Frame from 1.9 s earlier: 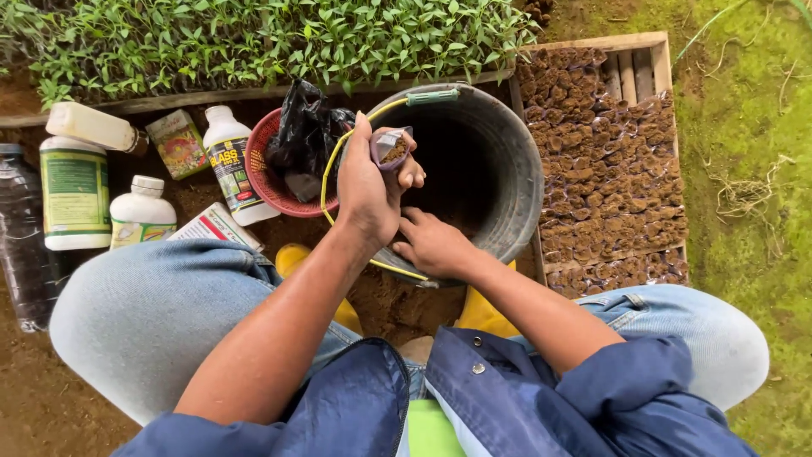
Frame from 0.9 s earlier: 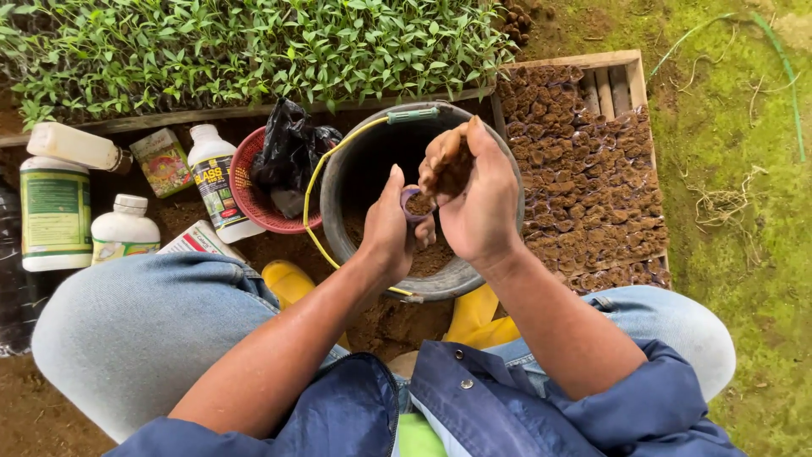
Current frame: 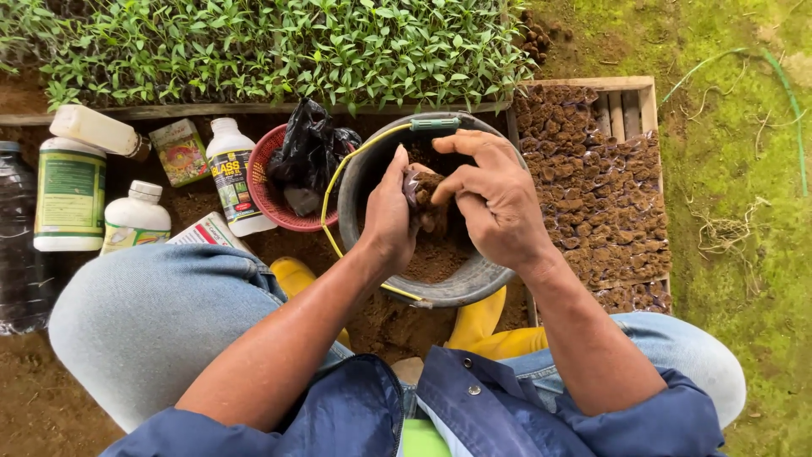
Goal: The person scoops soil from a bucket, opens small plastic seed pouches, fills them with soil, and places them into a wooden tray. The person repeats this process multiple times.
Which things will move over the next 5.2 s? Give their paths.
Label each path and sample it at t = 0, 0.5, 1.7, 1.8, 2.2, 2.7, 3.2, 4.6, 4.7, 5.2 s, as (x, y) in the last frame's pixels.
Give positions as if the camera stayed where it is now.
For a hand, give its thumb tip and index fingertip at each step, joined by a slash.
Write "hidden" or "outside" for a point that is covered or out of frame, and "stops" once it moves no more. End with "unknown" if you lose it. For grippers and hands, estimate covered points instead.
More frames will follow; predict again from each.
left hand: (398, 147)/(430, 178) (396, 150)/(427, 179) (406, 156)/(434, 188) (406, 156)/(434, 188) (404, 155)/(433, 187) (401, 157)/(430, 185) (402, 156)/(434, 186) (409, 159)/(444, 197) (407, 159)/(441, 197) (397, 155)/(435, 195)
right hand: (464, 184)/(432, 196) (452, 185)/(427, 189) (458, 164)/(452, 187) (464, 160)/(453, 187) (500, 136)/(477, 136) (560, 120)/(560, 101) (472, 183)/(426, 185) (465, 183)/(424, 199) (470, 179)/(428, 195) (468, 179)/(430, 182)

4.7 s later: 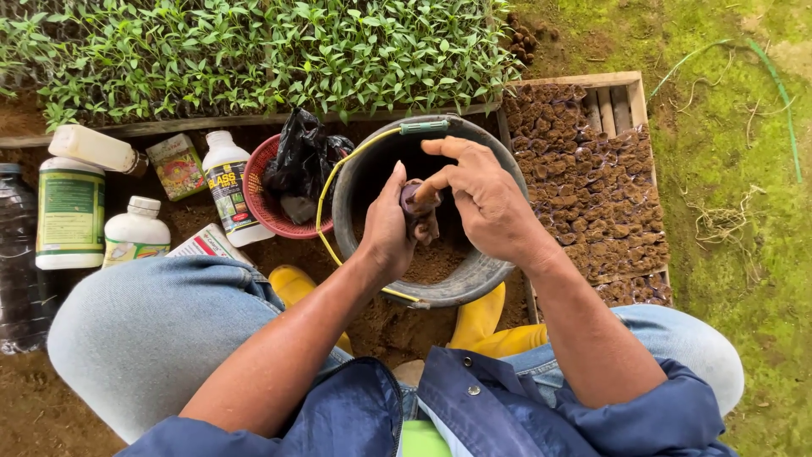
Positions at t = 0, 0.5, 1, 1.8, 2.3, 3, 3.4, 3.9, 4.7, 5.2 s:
small purple plastic seed pouch: (417, 199) (415, 197) (391, 172) (419, 204) (421, 212) (402, 195) (402, 191) (413, 191) (407, 189) (416, 192)
left hand: (396, 163)/(431, 198) (385, 159)/(425, 196) (362, 142)/(406, 167) (398, 169)/(425, 202) (410, 176)/(420, 205) (380, 162)/(405, 192) (381, 159)/(401, 185) (388, 160)/(425, 143) (387, 156)/(434, 178) (377, 154)/(435, 143)
right hand: (457, 179)/(416, 197) (456, 178)/(417, 184) (393, 268)/(390, 251) (508, 123)/(487, 155) (473, 150)/(429, 177) (417, 231)/(398, 178) (416, 212)/(406, 172) (409, 216)/(429, 177) (418, 224)/(415, 176) (403, 216)/(423, 175)

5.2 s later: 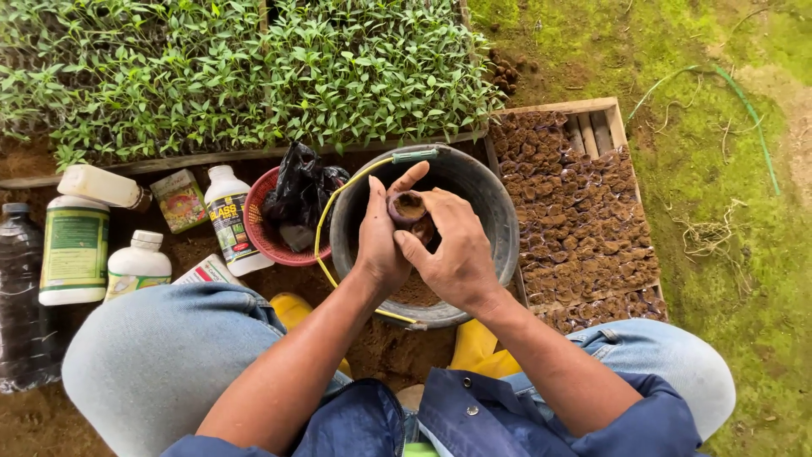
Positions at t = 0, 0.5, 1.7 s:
small purple plastic seed pouch: (407, 211) (423, 205) (623, 116)
left hand: (371, 178)/(423, 166) (382, 179)/(434, 173) (385, 197)/(363, 164)
right hand: (396, 232)/(413, 194) (404, 218)/(419, 186) (607, 125)/(616, 104)

